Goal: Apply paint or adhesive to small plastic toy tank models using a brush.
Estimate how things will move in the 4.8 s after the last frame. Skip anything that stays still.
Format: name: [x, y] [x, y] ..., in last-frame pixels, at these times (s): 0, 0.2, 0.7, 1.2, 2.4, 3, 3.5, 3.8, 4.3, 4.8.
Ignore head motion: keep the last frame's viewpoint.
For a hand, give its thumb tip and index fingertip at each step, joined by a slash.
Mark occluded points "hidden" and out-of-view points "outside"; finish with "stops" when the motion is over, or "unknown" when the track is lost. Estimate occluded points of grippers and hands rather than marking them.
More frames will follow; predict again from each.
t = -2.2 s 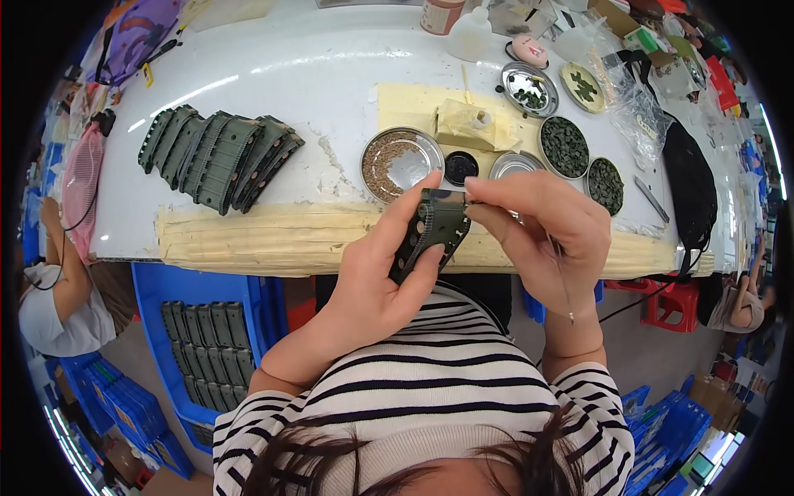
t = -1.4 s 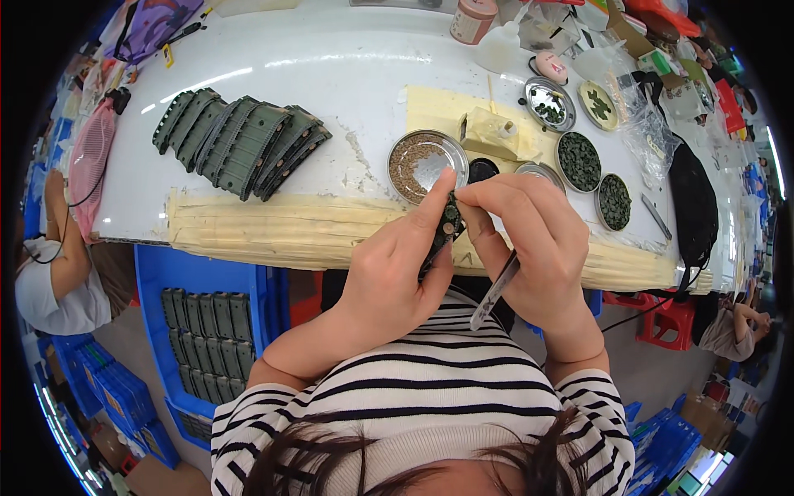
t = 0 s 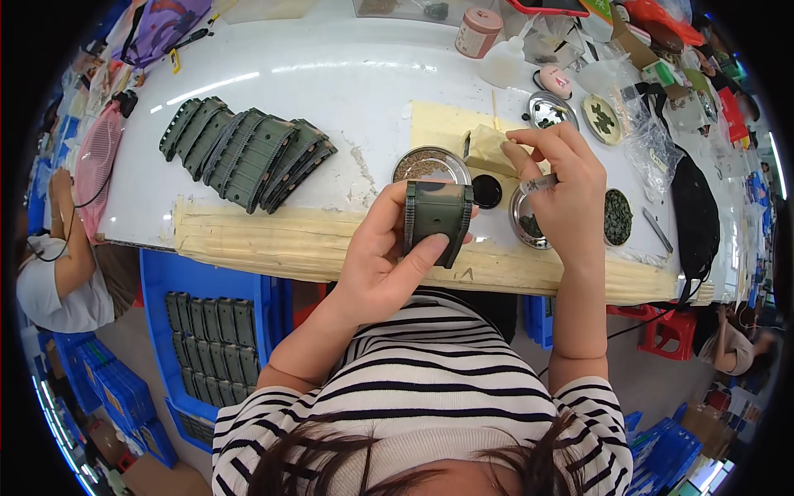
green toy tank hull: [437, 218] [427, 235] [431, 253] [431, 254] [436, 232] [438, 232] [420, 215] [347, 219] [143, 136] [164, 120]
metal tweezers: [538, 185] [605, 197] [598, 241] [595, 239] [593, 248] [577, 239] [549, 172] [558, 183] [514, 288] [491, 299]
thin wooden applicator stick: [494, 107] [494, 107] [501, 190] [496, 187] [525, 187] [501, 190] [514, 140] hidden hidden hidden
left hand: [442, 238]/[443, 186] [416, 214]/[446, 179] [410, 207]/[466, 191] [413, 208]/[465, 192] [419, 243]/[458, 190] [417, 239]/[455, 194] [421, 232]/[417, 189] [385, 265]/[336, 175] [160, 136]/[146, 122] [176, 124]/[165, 110]
right hand: [510, 151]/[518, 138] [558, 144]/[565, 134] [521, 189]/[511, 175] [516, 186]/[506, 170] [527, 184]/[523, 173] [510, 182]/[502, 176] [530, 142]/[532, 126] [531, 142]/[537, 116] [457, 231]/[452, 214] [434, 245]/[424, 229]

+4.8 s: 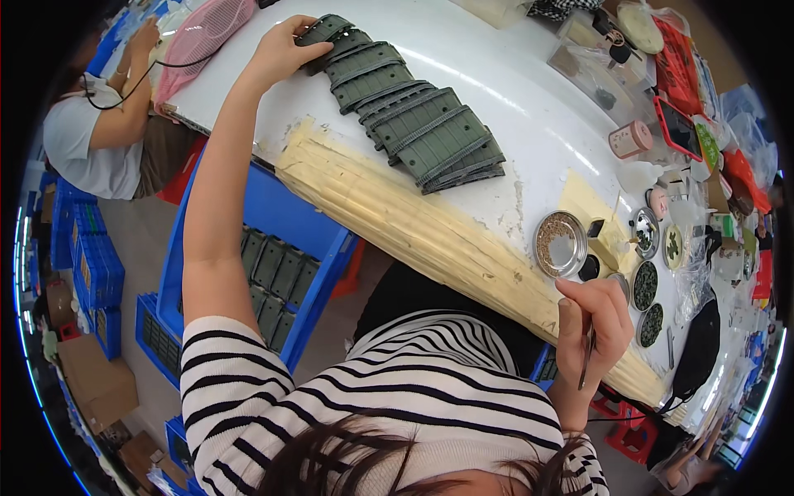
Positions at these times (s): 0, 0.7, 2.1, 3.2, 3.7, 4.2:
green toy tank hull: [323, 32] [317, 37] [305, 222] [319, 243] stops
metal tweezers: [587, 353] [576, 348] [549, 394] [544, 389] [554, 376] [549, 385]
stack of green toy tank hulls: [370, 78] [370, 78] [370, 78] [370, 78] [365, 64] [281, 91]
left hand: [324, 43]/[317, 24] [329, 55]/[317, 32] [307, 241]/[295, 214] [285, 147]/[263, 127] [341, 95]/[361, 58] [290, 108]/[253, 49]
right hand: [558, 296]/[564, 282] [544, 291]/[550, 273] [508, 337]/[514, 319] [506, 338]/[509, 323] [516, 330]/[520, 316] [511, 336]/[514, 320]

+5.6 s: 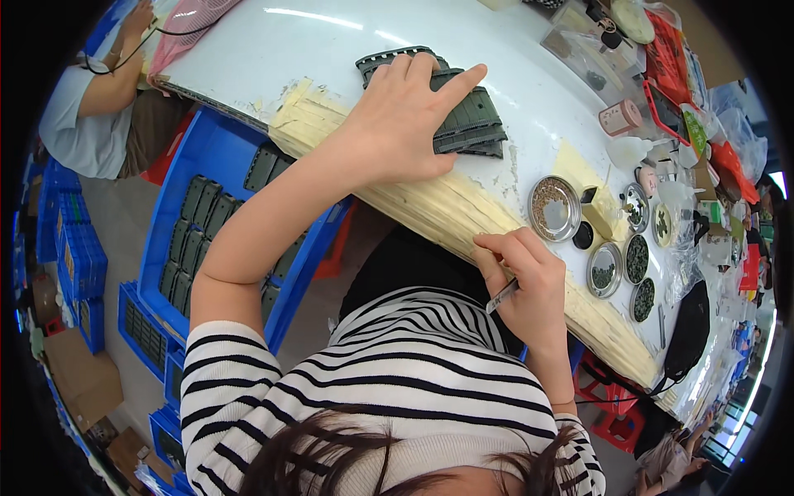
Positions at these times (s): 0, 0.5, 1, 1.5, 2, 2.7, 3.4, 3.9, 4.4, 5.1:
metal tweezers: [502, 295] [508, 290] [518, 309] [511, 310] [506, 312] [500, 314] [509, 314] [511, 318] stops
stack of green toy tank hulls: [462, 112] [472, 112] [196, 166] [227, 147] [236, 157] [220, 177] stops
stack of green toy tank hulls: [480, 149] [480, 149] [480, 149] [480, 149] [480, 149] [480, 149] [475, 104] [417, 49] [393, 37] [445, 80]
left hand: [445, 146]/[485, 72] [441, 139]/[496, 75] [209, 187]/[196, 143] [241, 154]/[217, 128] [240, 163]/[226, 147] [213, 107]/[202, 102] [469, 127]/[477, 64] [425, 73]/[410, 27] [398, 60]/[381, 20] [434, 114]/[426, 59]
right hand: [476, 257]/[484, 244] [484, 247]/[491, 237] [483, 267]/[487, 252] [478, 269]/[482, 255] [473, 272]/[475, 257] [465, 274]/[471, 258] [473, 280]/[480, 263] stops

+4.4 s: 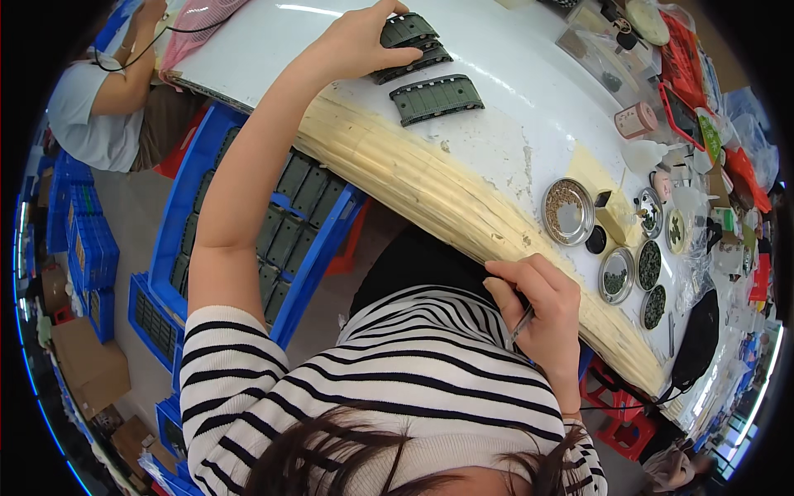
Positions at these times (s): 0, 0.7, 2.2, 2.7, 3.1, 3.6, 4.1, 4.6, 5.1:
metal tweezers: [522, 322] [521, 326] [408, 305] [339, 241] [336, 252] [328, 302] stops
stack of green toy tank hulls: [408, 33] [462, 78] hidden hidden hidden [356, 183] [358, 189] [346, 166] [320, 139]
blue plastic tray: [251, 221] [251, 221] [251, 221] [251, 221] [254, 226] [257, 237] stops
left hand: [414, 57]/[396, 16] [450, 112]/[442, 56] [349, 124]/[320, 104] [367, 134]/[349, 110] [369, 150]/[350, 118] [376, 206]/[342, 168] [369, 212]/[350, 168] [357, 181]/[341, 147] [336, 148]/[309, 127]
right hand: [489, 286]/[496, 269] [489, 285]/[495, 270] [399, 287]/[406, 279] [354, 224]/[327, 204] [340, 235]/[335, 229] [333, 285]/[329, 276] stops

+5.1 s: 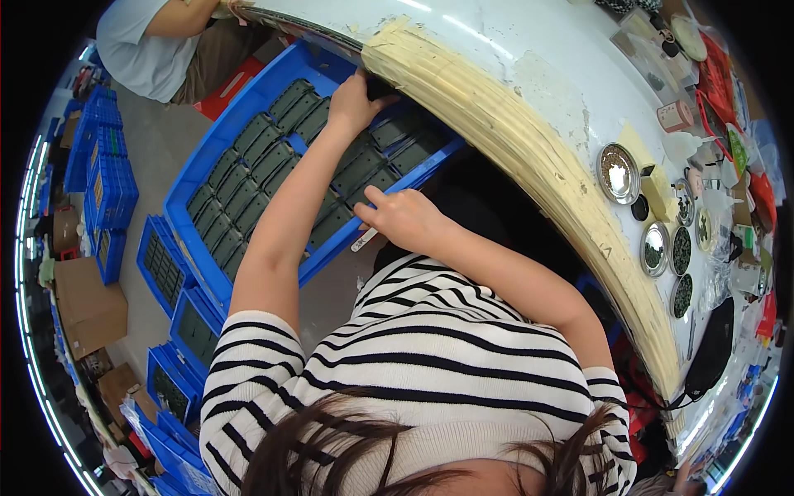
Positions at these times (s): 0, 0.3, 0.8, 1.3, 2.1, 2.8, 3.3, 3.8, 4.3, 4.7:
metal tweezers: [365, 238] [366, 237] [366, 238] [365, 240] [365, 240] [365, 240] [366, 240] [369, 240] [406, 214] [404, 180]
stack of green toy tank hulls: [381, 87] [381, 94] [376, 88] [373, 101] [373, 101] [352, 100] [367, 100] stops
left hand: [395, 97]/[371, 74] [386, 99]/[380, 80] [381, 97]/[368, 81] [357, 123]/[348, 99] [414, 154]/[409, 138] [339, 96]/[334, 89] [364, 97]/[361, 89] [337, 95]/[336, 88] [245, 174]/[235, 160] [186, 265]/[214, 262]
right hand: [371, 228]/[371, 214] [376, 227]/[374, 214] [371, 228]/[373, 215] [369, 227]/[374, 216] [372, 225]/[373, 215] [368, 229]/[371, 215] [368, 229]/[370, 214] [370, 229]/[371, 210] [409, 203]/[401, 181] [416, 171]/[401, 156]

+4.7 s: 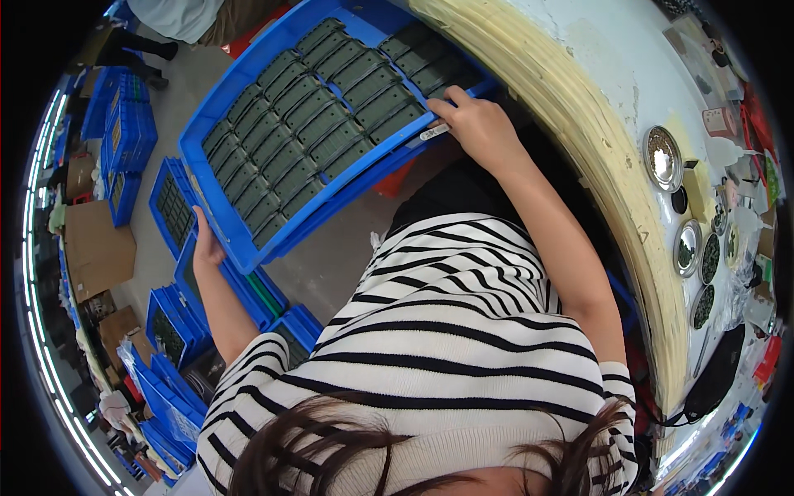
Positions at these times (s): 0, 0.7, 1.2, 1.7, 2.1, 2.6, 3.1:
metal tweezers: [435, 130] [436, 107] [554, 231] hidden hidden hidden hidden
blue plastic tray: [325, 114] [312, 114] [427, 112] stops
left hand: [194, 204]/[225, 204] [200, 212]/[227, 202] [261, 25]/[252, 3] [623, 346]/[655, 367] [646, 347]/[655, 373] [645, 342]/[650, 361] [639, 340]/[661, 350]
right hand: [449, 122]/[434, 104] [452, 98]/[436, 71] [557, 235]/[562, 239] [567, 303]/[558, 312] [544, 340]/[548, 341] [540, 340]/[549, 340] [537, 339]/[546, 339]

